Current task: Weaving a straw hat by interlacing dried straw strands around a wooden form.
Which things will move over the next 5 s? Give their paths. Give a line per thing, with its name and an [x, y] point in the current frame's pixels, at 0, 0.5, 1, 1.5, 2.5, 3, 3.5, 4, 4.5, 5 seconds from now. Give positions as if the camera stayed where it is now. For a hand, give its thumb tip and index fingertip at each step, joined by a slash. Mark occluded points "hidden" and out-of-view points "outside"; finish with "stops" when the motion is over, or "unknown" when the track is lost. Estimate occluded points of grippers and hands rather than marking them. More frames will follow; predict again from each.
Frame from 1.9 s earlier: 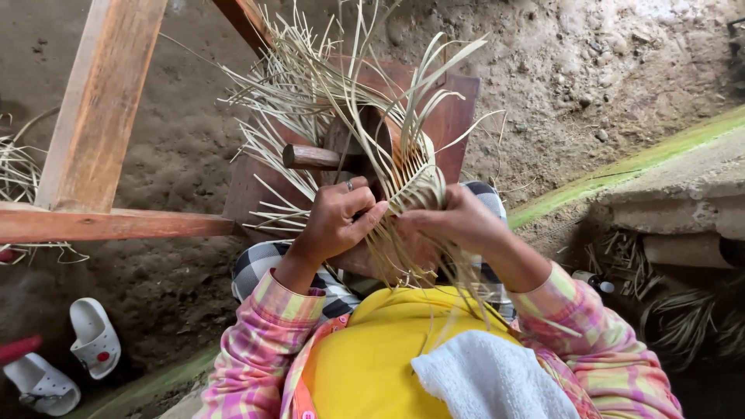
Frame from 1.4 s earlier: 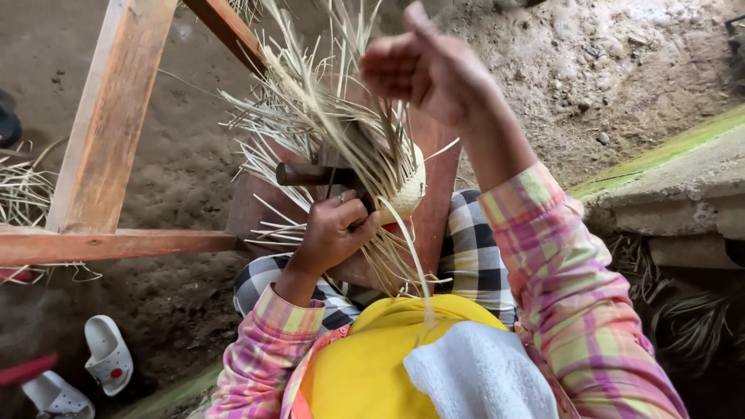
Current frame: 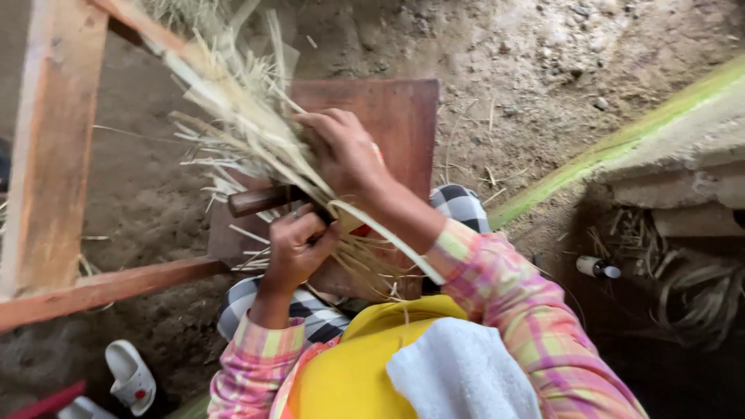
partly woven straw hat on wooden form: [320, 186] [344, 173] [342, 180] [337, 178] [337, 187] [338, 182] [340, 169] stops
small dark bottle with white cap: [597, 268] [597, 268] [595, 251] [429, 178] [440, 182] [415, 156] [382, 109] [385, 114] [381, 114] [395, 124]
left hand: [339, 223]/[320, 241] [328, 220]/[308, 238] [338, 217]/[319, 239] [339, 217]/[318, 221] [378, 298]/[377, 283] [359, 133]/[354, 148] [351, 121]/[336, 139] stops
right hand: [310, 136]/[300, 122] [576, 196]/[590, 188] [597, 237]/[620, 233] [405, 162]/[401, 162] [420, 155]/[418, 157] [453, 130]/[423, 137] [410, 90]/[389, 113] [399, 83]/[382, 106] [396, 70]/[377, 95] [412, 82]/[389, 106]

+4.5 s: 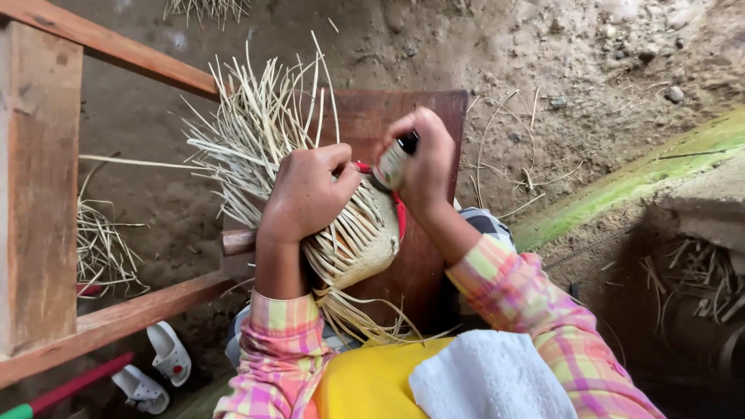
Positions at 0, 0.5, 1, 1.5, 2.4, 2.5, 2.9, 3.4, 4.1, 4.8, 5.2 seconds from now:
small dark bottle with white cap: [395, 161] [409, 177] [406, 195] [409, 198] [399, 168] [419, 200] [396, 165] [396, 168] [423, 217] [388, 166] [401, 196]
right hand: [415, 106]/[392, 134] [433, 124]/[405, 149] [459, 156]/[421, 170] [457, 153]/[416, 176] [431, 120]/[401, 143] [452, 155]/[417, 175] [426, 118]/[398, 143] [413, 125]/[397, 147] [469, 176]/[437, 193] [421, 113]/[394, 138] [424, 154]/[405, 176]

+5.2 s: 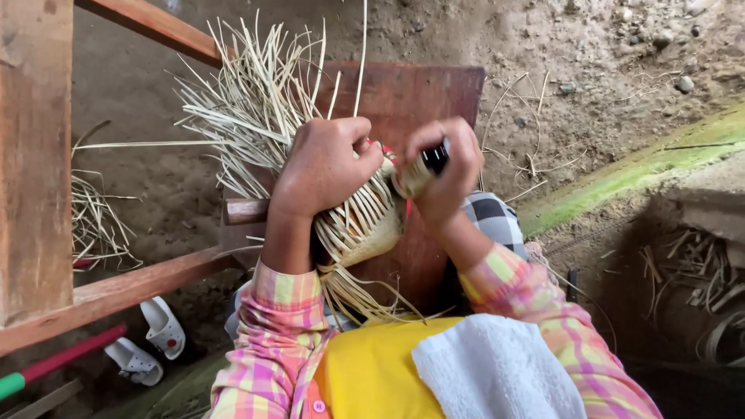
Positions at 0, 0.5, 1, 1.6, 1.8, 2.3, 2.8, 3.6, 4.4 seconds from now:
small dark bottle with white cap: [420, 170] [416, 163] [422, 223] [418, 204] [422, 226] [413, 226] [413, 241] [418, 246] [419, 166]
right hand: [443, 129]/[420, 153] [417, 131]/[415, 149] [467, 200]/[428, 205] [463, 193]/[425, 193] [463, 207]/[427, 209] [448, 224]/[413, 214] [450, 241]/[414, 229] [450, 242]/[415, 230] [449, 130]/[419, 151]

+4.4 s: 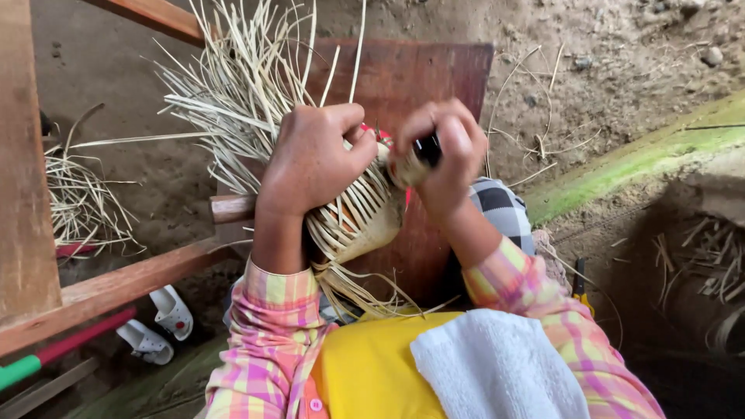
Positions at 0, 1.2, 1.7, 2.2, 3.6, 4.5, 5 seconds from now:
small dark bottle with white cap: [416, 161] [437, 223] [421, 269] [470, 253] [419, 284] [388, 285] [394, 288]
right hand: [447, 121]/[416, 144] [482, 209]/[441, 204] [410, 234]/[397, 222] [519, 245]/[470, 239] [458, 302]/[423, 283] [428, 311]/[395, 283] [434, 316]/[403, 289]

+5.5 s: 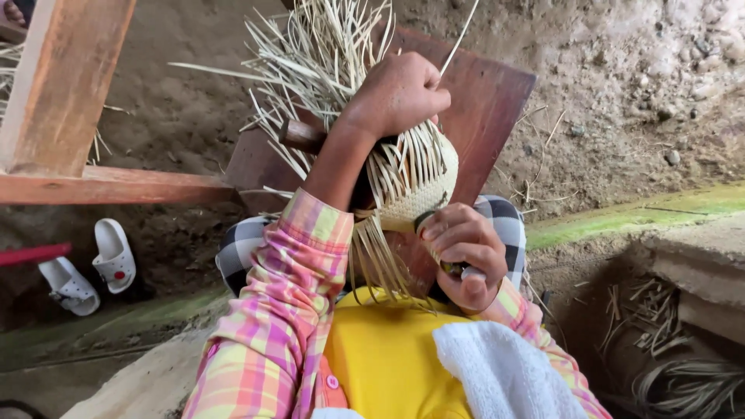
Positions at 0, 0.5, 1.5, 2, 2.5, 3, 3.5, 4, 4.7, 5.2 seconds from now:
small dark bottle with white cap: [447, 248] [448, 244] [518, 216] [509, 225] [472, 236] [455, 236] [441, 244] [432, 244] [401, 237] [411, 242]
left hand: [435, 97]/[420, 108] [436, 96]/[417, 105] [443, 93]/[421, 100] [447, 91]/[421, 101] [447, 89]/[417, 99] [443, 87]/[417, 102] [358, 129]/[349, 148] [430, 176]/[376, 148] [421, 124]/[396, 161] [421, 121]/[395, 160]
right hand: [477, 276]/[443, 249] [473, 275]/[437, 246] [547, 207]/[517, 204] [485, 199]/[479, 203] [498, 261]/[453, 239] [485, 257]/[443, 235] [472, 285]/[430, 255] [449, 295]/[419, 277] [429, 298]/[395, 270] [440, 300]/[404, 270]

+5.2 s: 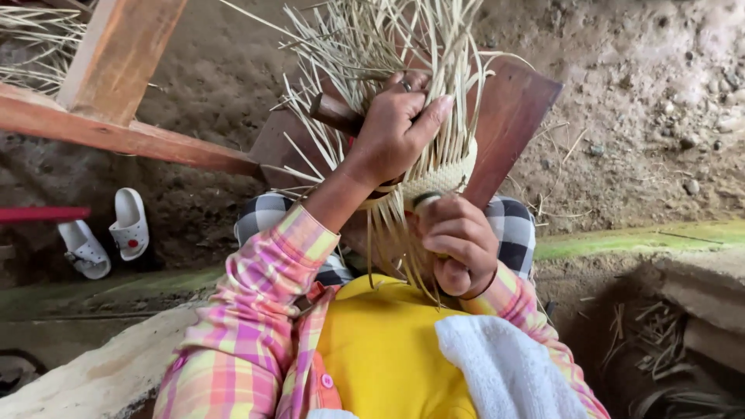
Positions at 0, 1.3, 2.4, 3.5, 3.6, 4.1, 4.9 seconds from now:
partly woven straw hat on wooden form: [424, 151] [418, 160] [421, 153] [419, 152] [419, 150] [420, 150] [438, 127]
small dark bottle with white cap: [431, 218] [457, 227] [424, 225] [425, 207] [427, 217] [428, 222] [479, 211]
left hand: [451, 109]/[421, 145] [446, 184]/[416, 110] [438, 87]/[427, 118] [437, 84]/[415, 116] [435, 84]/[414, 117] [435, 79]/[412, 116] [437, 29]/[444, 73]
right hand: [453, 272]/[421, 245] [485, 252]/[454, 228] [439, 270]/[413, 243] [449, 247]/[424, 222] [450, 256]/[425, 231] [448, 259]/[426, 235] [496, 207]/[474, 198]

